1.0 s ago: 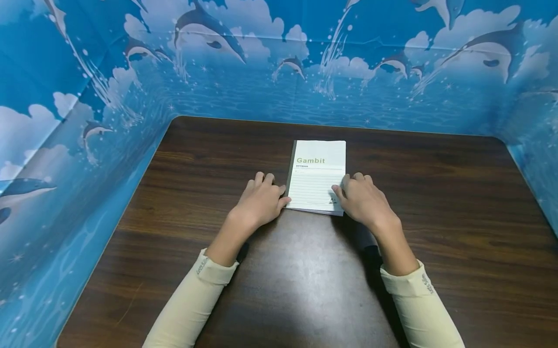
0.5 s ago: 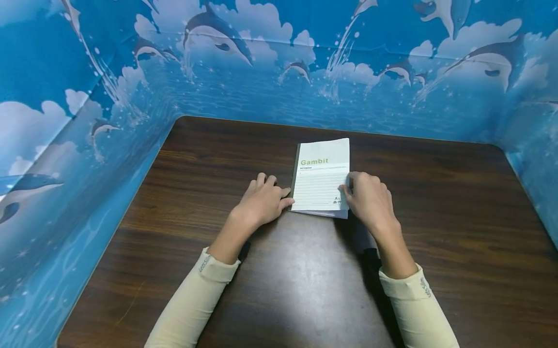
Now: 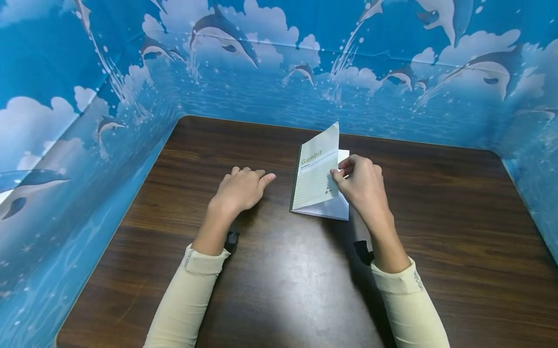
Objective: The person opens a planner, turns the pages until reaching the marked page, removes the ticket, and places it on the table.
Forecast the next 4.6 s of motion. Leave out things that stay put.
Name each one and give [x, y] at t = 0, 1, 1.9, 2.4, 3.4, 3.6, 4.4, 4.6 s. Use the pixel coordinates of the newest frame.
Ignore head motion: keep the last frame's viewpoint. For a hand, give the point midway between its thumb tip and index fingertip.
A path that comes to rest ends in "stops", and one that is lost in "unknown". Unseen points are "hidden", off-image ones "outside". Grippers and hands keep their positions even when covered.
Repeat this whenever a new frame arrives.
white lined Gambit notebook: [320, 180] [309, 176] [292, 176] stops
left hand: [263, 174] [225, 173] [232, 189] [232, 193] stops
right hand: [331, 171] [259, 157] [275, 165] [319, 172] [328, 173] [327, 173] [335, 165] [335, 162]

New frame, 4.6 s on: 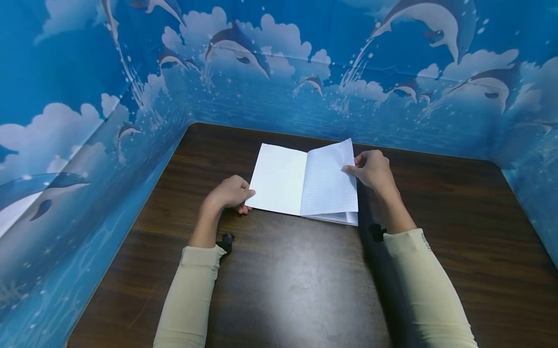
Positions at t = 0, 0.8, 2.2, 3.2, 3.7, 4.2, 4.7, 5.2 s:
right hand: [343, 169] [316, 144] [249, 164] [306, 169] [341, 175] [343, 176] [344, 173] [348, 179]

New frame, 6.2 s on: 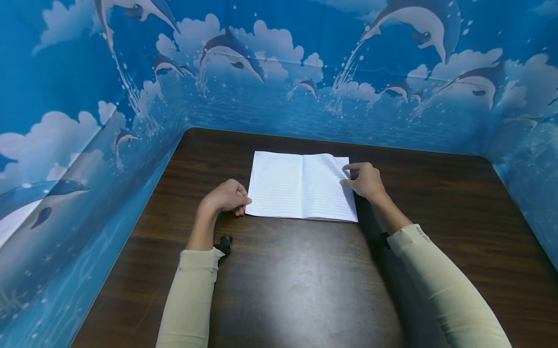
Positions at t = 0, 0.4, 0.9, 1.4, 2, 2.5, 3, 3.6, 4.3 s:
right hand: [337, 175] [343, 173] [340, 164] [323, 150] [299, 144] [285, 146] [271, 150] [248, 165] [252, 179]

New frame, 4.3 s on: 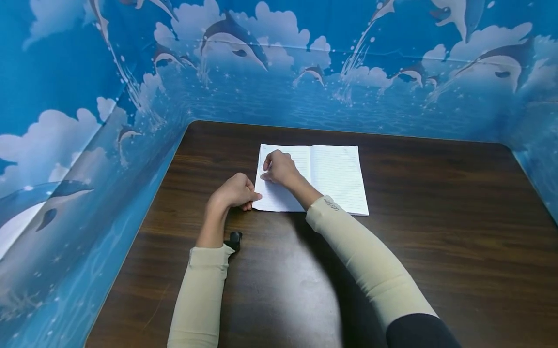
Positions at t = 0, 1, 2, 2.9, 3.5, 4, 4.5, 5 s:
right hand: [257, 174] [343, 165] [348, 164] [354, 163] [350, 154] [342, 147] [316, 137] [283, 140]

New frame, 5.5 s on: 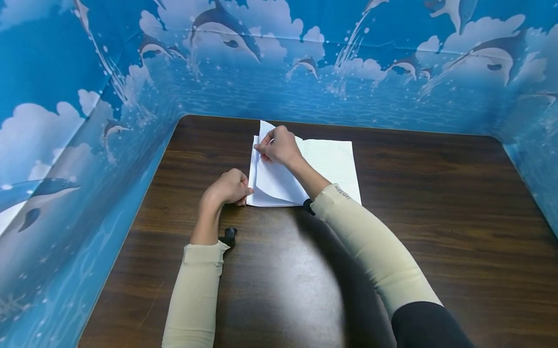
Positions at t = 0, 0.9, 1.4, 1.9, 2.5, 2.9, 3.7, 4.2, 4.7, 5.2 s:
right hand: [252, 150] [244, 170] [294, 163] [337, 160] [336, 163] [341, 156] [348, 161] [347, 146] [338, 135] [321, 128]

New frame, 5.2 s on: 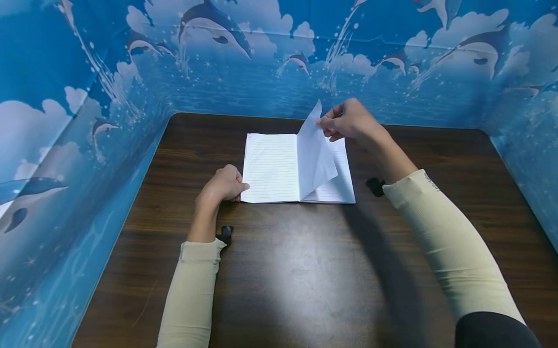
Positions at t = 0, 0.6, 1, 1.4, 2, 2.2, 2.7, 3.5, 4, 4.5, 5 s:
right hand: [313, 124] [280, 125] [251, 143] [244, 162] [267, 168] [296, 163] [332, 160] [333, 159] [340, 161] [341, 163] [341, 155]

